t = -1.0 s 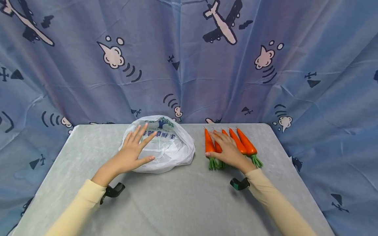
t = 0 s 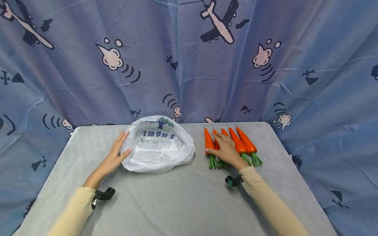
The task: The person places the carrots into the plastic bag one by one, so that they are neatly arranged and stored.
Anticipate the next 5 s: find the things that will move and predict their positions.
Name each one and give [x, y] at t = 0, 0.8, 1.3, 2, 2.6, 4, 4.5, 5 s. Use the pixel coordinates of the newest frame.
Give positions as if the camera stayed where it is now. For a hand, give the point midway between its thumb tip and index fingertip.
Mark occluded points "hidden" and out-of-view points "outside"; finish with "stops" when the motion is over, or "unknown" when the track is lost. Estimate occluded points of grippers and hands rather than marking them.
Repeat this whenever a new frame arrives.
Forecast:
orange carrot with green top: [210, 146] [209, 146] [209, 146] [206, 145] [206, 144] [202, 135] [195, 138] [187, 141]
right hand: [215, 141] [213, 143] [212, 143] [209, 142] [210, 142] [207, 133] [200, 136] [191, 139]

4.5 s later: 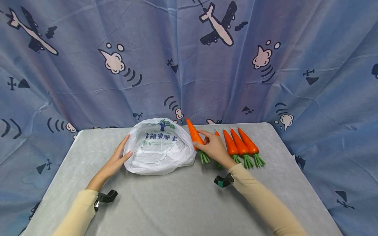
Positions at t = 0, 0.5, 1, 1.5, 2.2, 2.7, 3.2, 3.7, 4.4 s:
orange carrot with green top: [197, 140] [189, 143] [179, 147] [172, 148] [167, 149] [162, 148] [157, 145] [150, 145] [144, 148]
right hand: [201, 137] [193, 140] [183, 145] [177, 145] [172, 145] [167, 143] [162, 141] [156, 141] [152, 144]

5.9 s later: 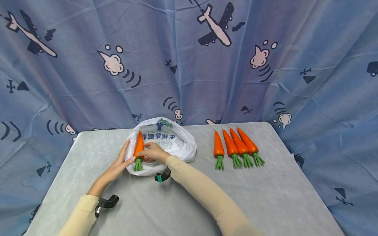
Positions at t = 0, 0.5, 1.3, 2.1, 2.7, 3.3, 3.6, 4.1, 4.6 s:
right hand: [148, 150] [146, 150] [147, 150] [158, 145] [178, 144] [206, 141] [217, 139] [225, 140] [225, 142]

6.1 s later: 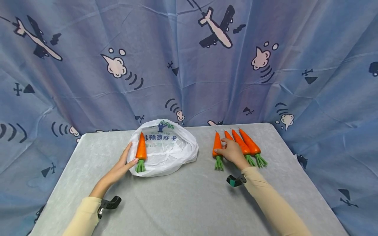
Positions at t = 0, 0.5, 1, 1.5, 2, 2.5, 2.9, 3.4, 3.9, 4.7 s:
orange carrot with green top: [217, 149] [216, 149] [216, 149] [216, 149] [216, 149] [216, 149] [214, 149] [209, 147] [202, 148] [190, 147]
right hand: [224, 145] [221, 145] [220, 145] [220, 145] [220, 145] [221, 144] [218, 144] [213, 143] [206, 143] [194, 143]

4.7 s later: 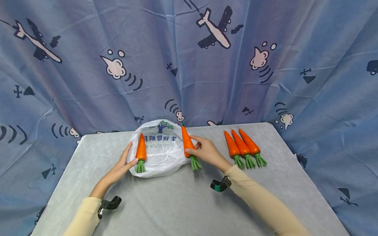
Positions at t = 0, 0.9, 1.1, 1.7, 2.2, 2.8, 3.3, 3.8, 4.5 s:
orange carrot with green top: [189, 147] [176, 148] [172, 148] [163, 147] [160, 146] [155, 145] [152, 146] stops
right hand: [194, 143] [180, 144] [176, 144] [167, 142] [163, 141] [160, 140] [157, 142] [157, 143] [157, 145]

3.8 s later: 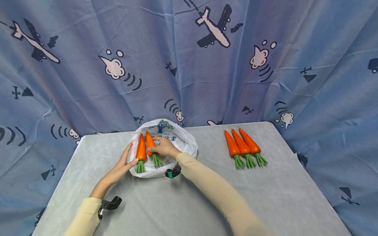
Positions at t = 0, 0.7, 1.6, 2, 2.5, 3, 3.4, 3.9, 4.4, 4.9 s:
right hand: [157, 144] [157, 145] [155, 147] [155, 147] [155, 146] [156, 145] [158, 143] [167, 141] [182, 140] [198, 141]

